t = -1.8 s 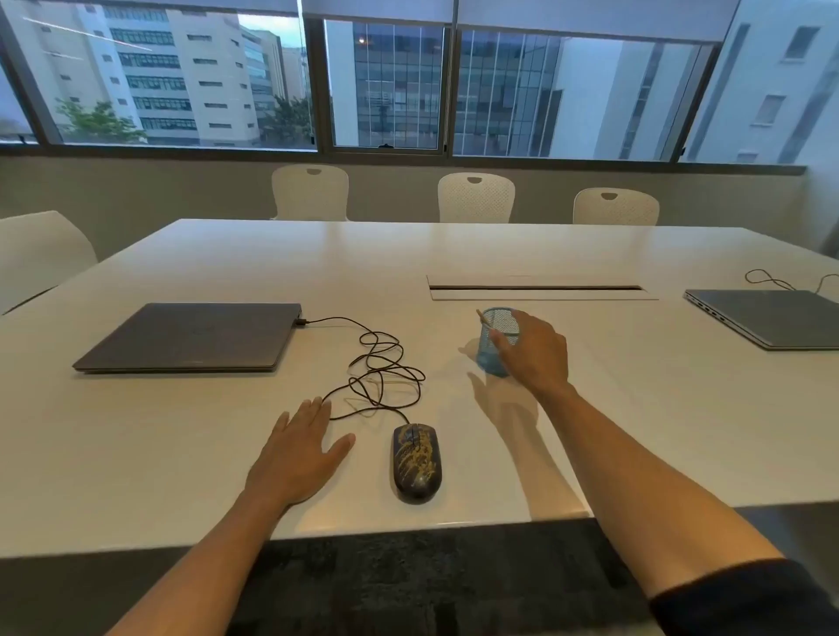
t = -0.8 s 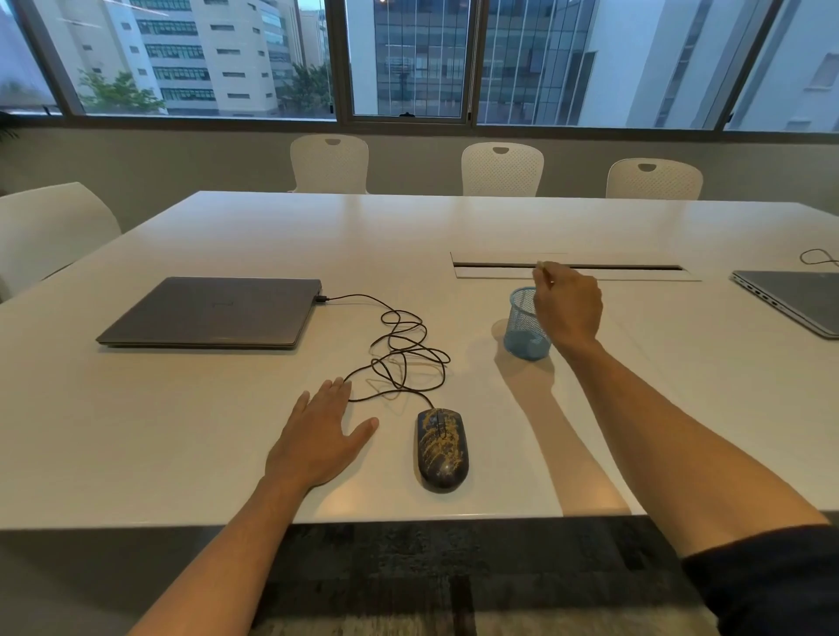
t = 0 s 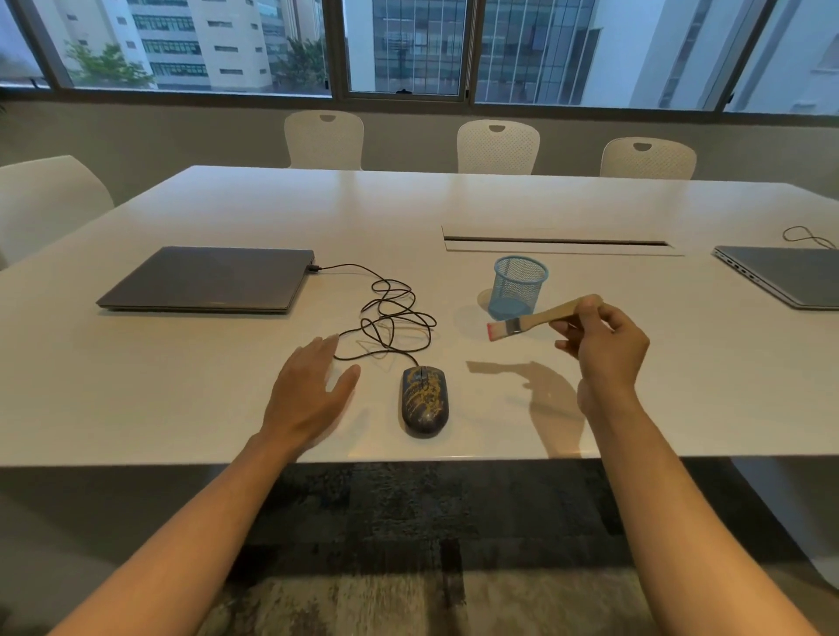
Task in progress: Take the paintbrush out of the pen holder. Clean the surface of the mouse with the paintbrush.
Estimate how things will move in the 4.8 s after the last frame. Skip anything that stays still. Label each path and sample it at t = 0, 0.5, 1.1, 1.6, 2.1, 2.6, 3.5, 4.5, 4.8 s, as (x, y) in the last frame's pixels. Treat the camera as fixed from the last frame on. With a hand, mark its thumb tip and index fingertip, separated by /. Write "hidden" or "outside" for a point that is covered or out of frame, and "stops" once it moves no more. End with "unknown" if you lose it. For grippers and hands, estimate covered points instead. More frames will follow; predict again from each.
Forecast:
wooden paintbrush with pink-tipped bristles: (537, 319) (522, 361) (516, 378) (519, 380) (525, 432) (503, 494) (517, 505) (507, 508) (521, 519)
black wired mouse with yellow streaks: (425, 400) (423, 399) (425, 397) (426, 421) (426, 514) (418, 566) (425, 601) (429, 597) (430, 591)
left hand: (357, 365)/(335, 331) (440, 444)/(417, 353) (440, 443)/(424, 351) (447, 476)/(422, 363) (448, 599)/(424, 443) outside/(413, 488) outside/(417, 517) outside/(421, 510) outside/(423, 506)
right hand: (592, 300)/(574, 304) (570, 345)/(554, 348) (565, 363)/(549, 364) (574, 368)/(554, 368) (583, 416)/(561, 417) (562, 471)/(541, 477) (572, 479)/(550, 487) (563, 483)/(547, 496) (580, 496)/(562, 507)

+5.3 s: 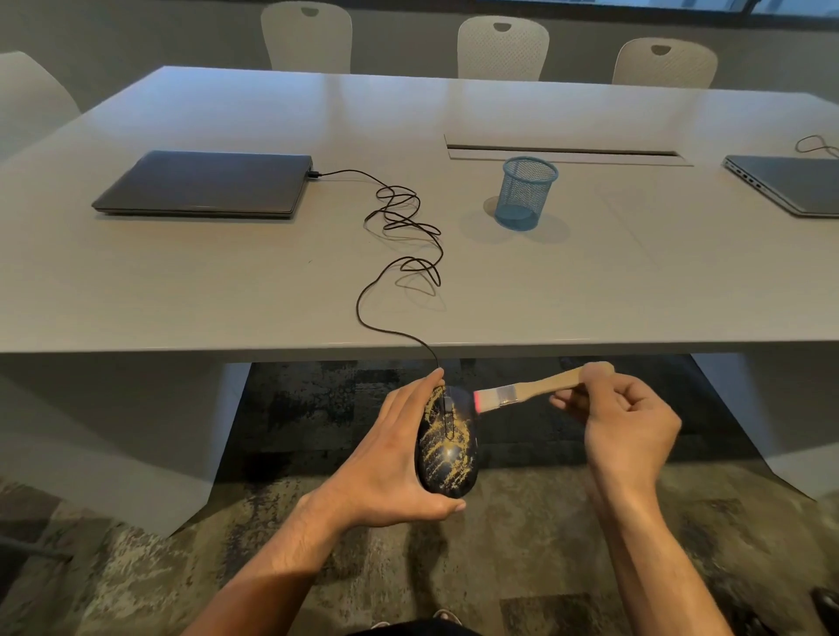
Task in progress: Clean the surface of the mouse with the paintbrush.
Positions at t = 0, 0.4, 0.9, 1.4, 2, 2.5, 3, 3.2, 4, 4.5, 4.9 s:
wooden paintbrush with pink-tipped bristles: (540, 387) (529, 384) (528, 387) (514, 389) (514, 398) (523, 404) (546, 381) (530, 374) (521, 388) (518, 343) (512, 338)
right hand: (590, 361)/(574, 372) (578, 361)/(559, 371) (579, 363)/(561, 375) (578, 366)/(561, 374) (583, 370)/(567, 375) (586, 371)/(569, 380) (595, 357)/(578, 363) (588, 350)/(572, 356) (582, 361)/(567, 366) (574, 310)/(558, 319) (565, 307)/(548, 312)

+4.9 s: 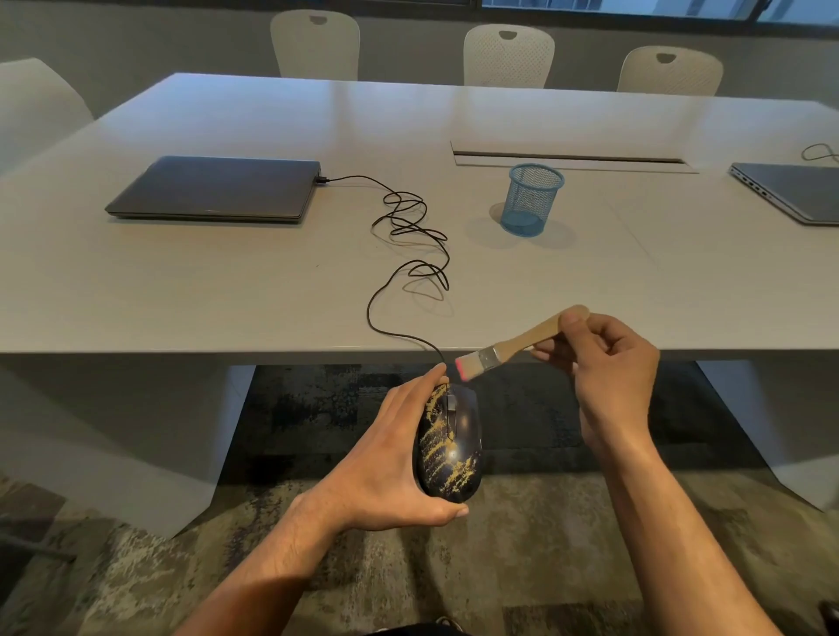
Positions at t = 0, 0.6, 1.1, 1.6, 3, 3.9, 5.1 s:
wooden paintbrush with pink-tipped bristles: (519, 344) (537, 356) (517, 396) (515, 406) (514, 397) (525, 345) (504, 339)
black wired mouse with yellow streaks: (450, 442) (449, 444) (440, 437) (428, 427) (432, 425) (440, 436) (436, 432)
left hand: (468, 511)/(446, 362) (468, 513)/(445, 367) (459, 505)/(438, 363) (451, 494)/(426, 354) (450, 493)/(428, 350) (457, 505)/(438, 361) (456, 500)/(437, 358)
right hand: (573, 313)/(555, 318) (592, 333)/(572, 339) (582, 361)/(565, 367) (574, 369)/(557, 371) (560, 357)/(547, 357) (564, 309)/(552, 311) (550, 299)/(534, 304)

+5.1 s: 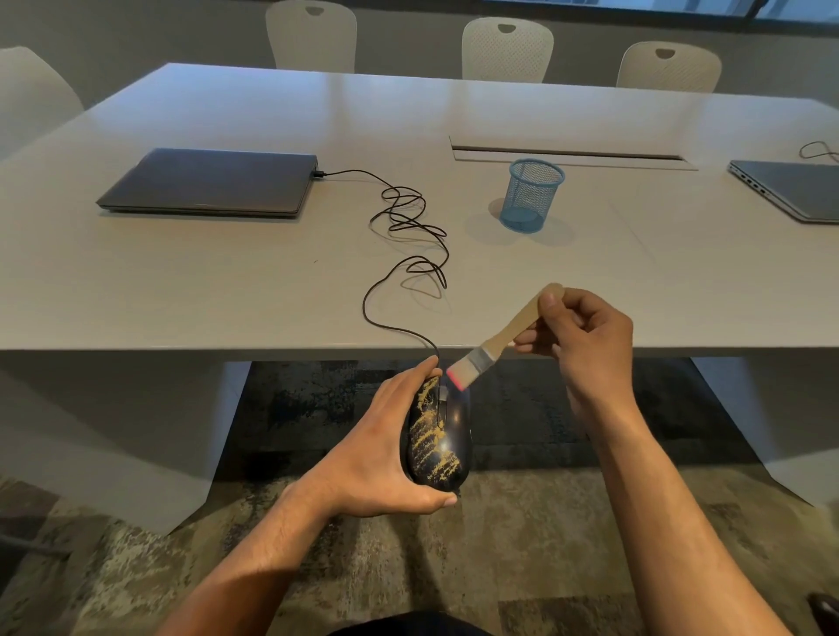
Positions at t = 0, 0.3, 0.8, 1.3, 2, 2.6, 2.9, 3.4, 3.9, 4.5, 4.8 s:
wooden paintbrush with pink-tipped bristles: (505, 337) (522, 344) (527, 358) (535, 355) (516, 406) (513, 435) (510, 437) (542, 410) (511, 393) (531, 378) (542, 378)
black wired mouse with yellow streaks: (437, 431) (436, 429) (430, 429) (427, 429) (427, 417) (428, 411) (427, 414) (421, 410) (427, 406) stops
left hand: (456, 500)/(437, 356) (453, 498)/(433, 354) (447, 499)/(425, 353) (446, 496)/(424, 354) (448, 481)/(423, 347) (447, 475)/(422, 343) (446, 477)/(422, 346) (443, 472)/(418, 343) (447, 468)/(423, 337) stops
right hand: (552, 297)/(535, 302) (572, 310)/(559, 316) (579, 340)/(563, 343) (594, 324)/(577, 328) (576, 376)/(569, 379) (575, 411)/(572, 414) (568, 418)/(565, 418) (592, 400)/(589, 400) (571, 372)/(566, 375) (588, 359)/(582, 363) (591, 363)/(584, 364)

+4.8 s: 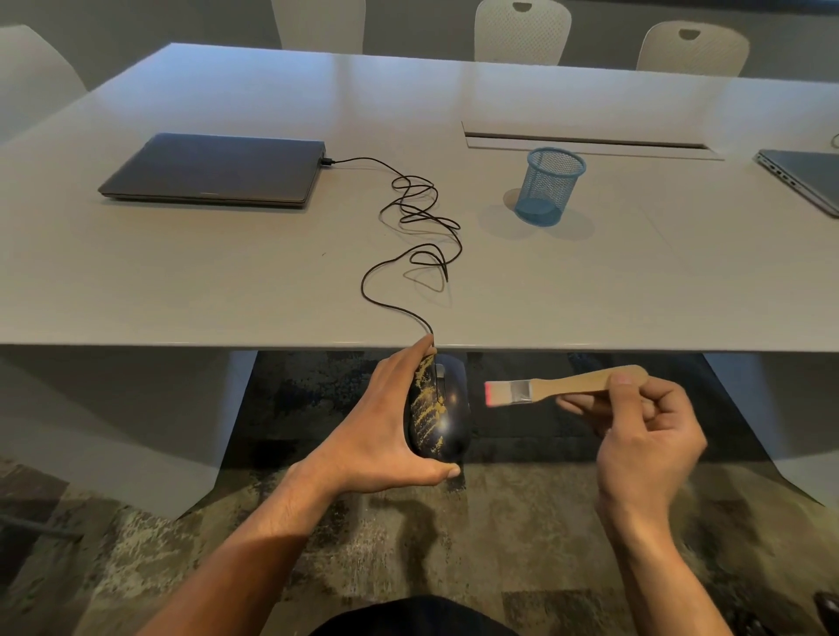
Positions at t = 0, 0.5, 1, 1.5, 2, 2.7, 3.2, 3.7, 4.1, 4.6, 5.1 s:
wooden paintbrush with pink-tipped bristles: (564, 386) (527, 428) (524, 427) (542, 364) (536, 341) (535, 345) (544, 354) (548, 402) (522, 435) (531, 415) (537, 385)
black wired mouse with yellow streaks: (438, 408) (436, 408) (435, 411) (444, 424) (449, 425) (449, 420) (450, 422) (440, 415) (440, 414) (443, 412) (439, 419)
left hand: (459, 471)/(433, 335) (457, 473)/(431, 336) (457, 475)/(430, 337) (463, 492)/(442, 347) (465, 493)/(450, 348) (466, 489)/(449, 346) (465, 489)/(451, 347) (461, 479)/(437, 343) (462, 478)/(435, 343) (463, 476)/(440, 335) (460, 488)/(435, 341)
right hand: (617, 372)/(610, 373) (595, 403)/(581, 400) (581, 402)/(568, 398) (600, 351)/(591, 347) (593, 323)/(578, 325) (591, 327)/(576, 325) (602, 339)/(590, 335) (607, 379)/(596, 375) (580, 405)/(568, 394) (582, 380)/(568, 378) (592, 354)/(580, 355)

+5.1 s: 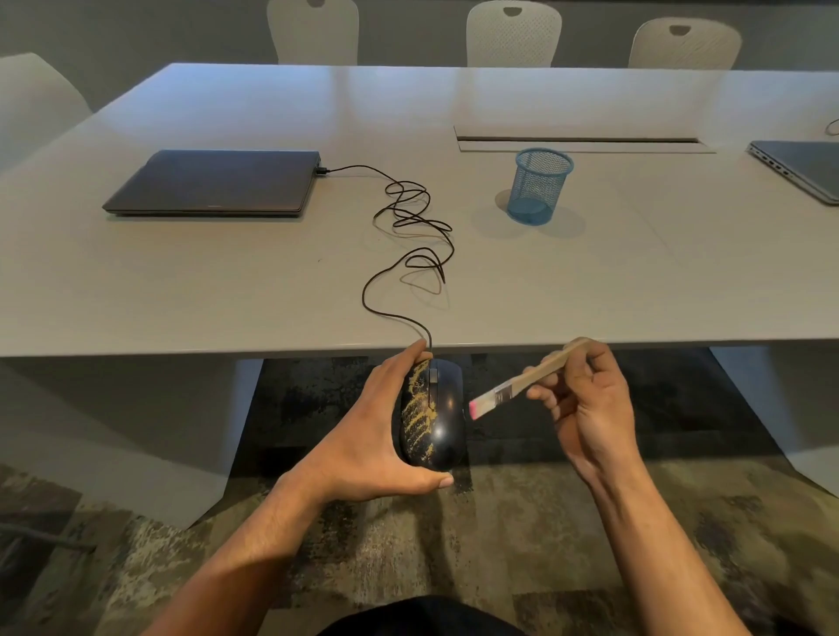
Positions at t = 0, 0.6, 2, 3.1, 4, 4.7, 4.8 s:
wooden paintbrush with pink-tipped bristles: (527, 379) (537, 341) (397, 374) (380, 358) (382, 330) (391, 353) (383, 355)
black wired mouse with yellow streaks: (430, 414) (438, 422) (448, 432) (451, 414) (458, 415) (460, 407) (460, 405)
left hand: (452, 480)/(424, 339) (458, 491)/(434, 347) (466, 500)/(436, 352) (459, 455)/(417, 335) (382, 373)/(385, 358) (370, 351)/(364, 354) (366, 345)/(359, 351)
right hand: (578, 346)/(567, 347) (593, 336)/(585, 334) (457, 369)/(458, 356) (463, 391)/(444, 386) (467, 390)/(450, 387) (470, 381)/(455, 381) (471, 380)/(456, 380)

